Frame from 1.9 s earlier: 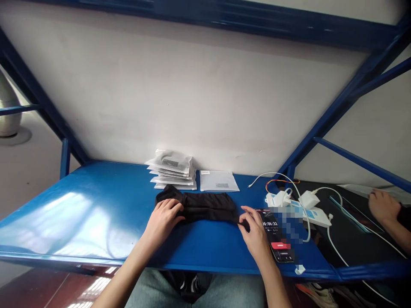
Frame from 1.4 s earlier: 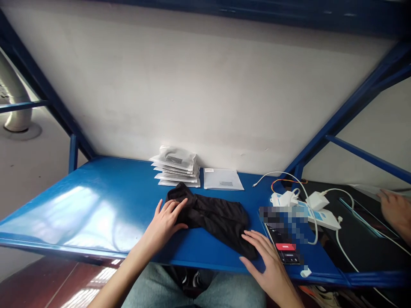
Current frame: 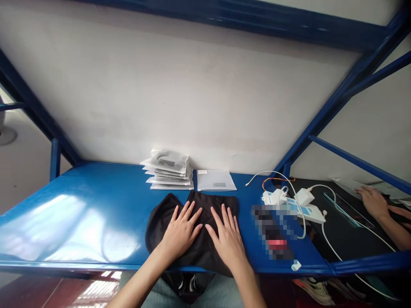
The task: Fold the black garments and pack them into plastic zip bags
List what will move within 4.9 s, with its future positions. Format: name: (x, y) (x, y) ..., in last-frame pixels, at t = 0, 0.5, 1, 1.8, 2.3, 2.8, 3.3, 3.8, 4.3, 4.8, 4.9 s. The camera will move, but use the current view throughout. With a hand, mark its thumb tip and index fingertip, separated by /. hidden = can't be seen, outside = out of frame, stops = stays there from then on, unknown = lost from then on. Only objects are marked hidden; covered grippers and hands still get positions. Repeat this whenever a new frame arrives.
black fabric balaclava: (202, 235) (200, 235) (200, 229) (197, 249) stops
frosted plastic zip bag: (167, 160) (167, 160) (167, 160) (167, 160) (172, 162) (197, 212) (195, 210) (190, 215) (201, 216) (208, 219) (208, 218)
left hand: (200, 226)/(203, 210) (181, 222)/(181, 203) (175, 227)/(173, 208) (165, 184)/(168, 171) (157, 168)/(168, 157) (190, 223)/(198, 213) (214, 235)/(216, 235) (178, 227)/(181, 226) (181, 229)/(185, 229) (189, 233)/(190, 229) (191, 229)/(192, 228)
right hand: (209, 227)/(212, 209) (222, 228)/(223, 208) (224, 229)/(225, 212) (225, 228)/(225, 213) (226, 228)/(226, 212) (223, 230)/(219, 227) (221, 232)/(217, 237) (229, 233)/(227, 236) (227, 231)/(221, 234) (223, 246)/(211, 242) (217, 248)/(202, 242)

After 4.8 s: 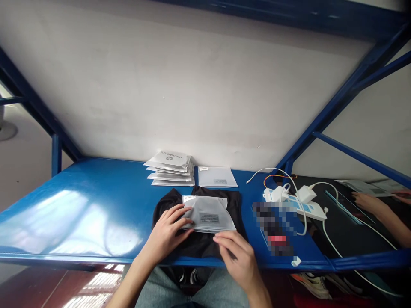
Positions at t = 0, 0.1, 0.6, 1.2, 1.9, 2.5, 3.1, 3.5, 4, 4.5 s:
black fabric balaclava: hidden hidden hidden (209, 225) (215, 234) (215, 229) (212, 207) (204, 212) (205, 215) (210, 229)
frosted plastic zip bag: (208, 215) (208, 213) (209, 209) (209, 201) (222, 174) stops
left hand: (189, 228)/(191, 224) (191, 224)/(192, 223) (193, 214)/(193, 216) (196, 187)/(197, 181) (208, 165)/(207, 158) (212, 249)/(215, 215) (200, 214)/(198, 194) (175, 219)/(170, 198) (166, 220)/(170, 199) (169, 224)/(178, 225)
right hand: (223, 241)/(212, 237) (217, 243)/(203, 237) (206, 223)/(201, 206) (225, 231)/(206, 220) (232, 242)/(215, 234) (227, 236)/(220, 223) (230, 214)/(235, 197) (237, 216)/(236, 205) (244, 212)/(241, 205) (250, 240)/(242, 230)

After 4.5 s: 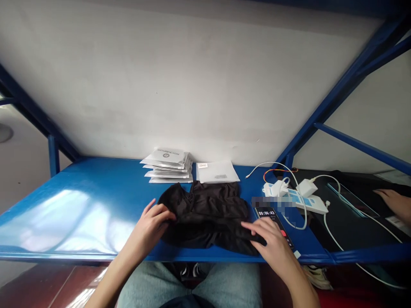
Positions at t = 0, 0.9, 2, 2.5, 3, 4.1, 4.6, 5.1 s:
black fabric balaclava: (207, 226) (208, 220) (200, 219) stops
frosted plastic zip bag: (166, 157) (166, 157) (166, 157) (166, 157) (199, 163) (213, 172) (217, 174) (215, 175)
left hand: (166, 222)/(174, 222) (203, 197)/(211, 187) (180, 213)/(181, 196) (173, 180)/(175, 174) (193, 163)/(194, 164) (198, 171)/(199, 172) (199, 172)/(199, 172) (204, 181)/(207, 181)
right hand: (248, 236)/(240, 226) (229, 193)/(224, 182) (226, 222)/(226, 205) (228, 212)/(227, 203) (219, 180)/(216, 173) (231, 178)/(226, 180) (239, 177)/(235, 171) (222, 183)/(221, 173)

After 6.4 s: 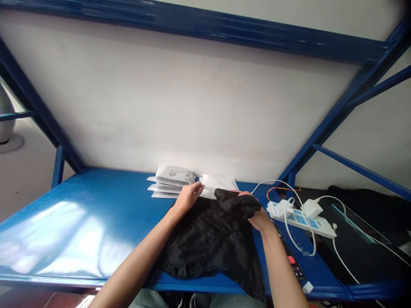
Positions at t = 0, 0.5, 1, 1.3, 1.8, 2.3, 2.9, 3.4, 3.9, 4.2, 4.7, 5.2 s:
black fabric balaclava: (236, 205) (229, 240) (224, 244) (225, 227) (216, 237) (214, 228) (218, 236) (219, 240) (215, 248) (215, 245) (212, 241) (216, 244)
left hand: (203, 189)/(203, 191) (204, 206)/(211, 196) (218, 250)/(221, 222) (219, 232)/(224, 218) (201, 238)/(199, 217) (188, 221)/(188, 211) (202, 236)/(204, 220) (194, 243)/(199, 227) (191, 269)/(185, 266) (192, 214)/(193, 209) (191, 212)/(187, 209) (217, 200)/(217, 199)
right hand: (239, 203)/(234, 198) (238, 243)/(233, 239) (236, 238)/(244, 219) (230, 233)/(243, 213) (238, 234)/(241, 219) (254, 231)/(251, 225) (244, 249)/(240, 232) (257, 282)/(250, 292) (265, 303)/(256, 287) (243, 226)/(240, 222) (244, 203)/(247, 198) (246, 203)/(243, 194)

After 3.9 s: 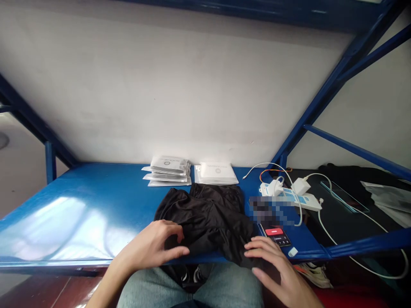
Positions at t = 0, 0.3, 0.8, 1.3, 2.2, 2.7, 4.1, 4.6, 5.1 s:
black fabric balaclava: (209, 225) (210, 224) (206, 221) (210, 222) (200, 221) (189, 220) stops
left hand: (186, 243)/(181, 241) (187, 198)/(188, 194) (186, 196)/(182, 194) (211, 183)/(211, 183) (185, 213)/(185, 197) (166, 171)/(168, 166) (165, 170)/(165, 171) (154, 169)/(156, 166) (160, 169)/(163, 166)
right hand: (253, 265)/(246, 254) (236, 205)/(233, 202) (237, 185)/(240, 180) (238, 184)/(236, 176) (214, 220)/(219, 201) (220, 205)/(220, 199) (192, 174)/(190, 174) (196, 171)/(190, 170) (178, 173)/(171, 165)

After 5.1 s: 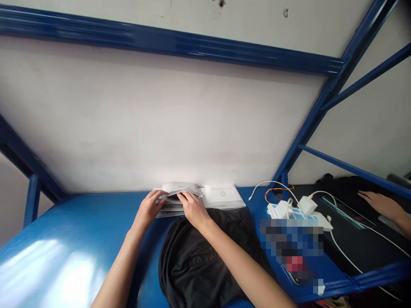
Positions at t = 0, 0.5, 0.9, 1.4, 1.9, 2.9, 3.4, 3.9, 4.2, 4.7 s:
black fabric balaclava: (175, 197) (173, 197) (190, 214) (245, 260) (239, 268) (227, 250) (212, 263) (213, 249) (217, 241) (214, 251)
frosted plastic zip bag: (180, 190) (177, 190) (179, 192) (200, 177) (225, 194) stops
left hand: (164, 199)/(167, 195) (162, 198)/(164, 196) (158, 199)/(162, 197) (195, 179)/(194, 180) (203, 202)/(212, 198) (220, 267)/(222, 251) (180, 253)/(178, 241) (189, 257)/(199, 237) (183, 235)/(173, 215) (177, 249)/(176, 229)
right hand: (184, 202)/(176, 193) (178, 195)/(172, 192) (198, 218)/(185, 203) (257, 267)/(243, 243) (248, 276)/(236, 255) (246, 263)/(240, 241) (242, 261)/(238, 249) (233, 255)/(228, 245) (262, 232)/(249, 231) (246, 251)/(239, 240)

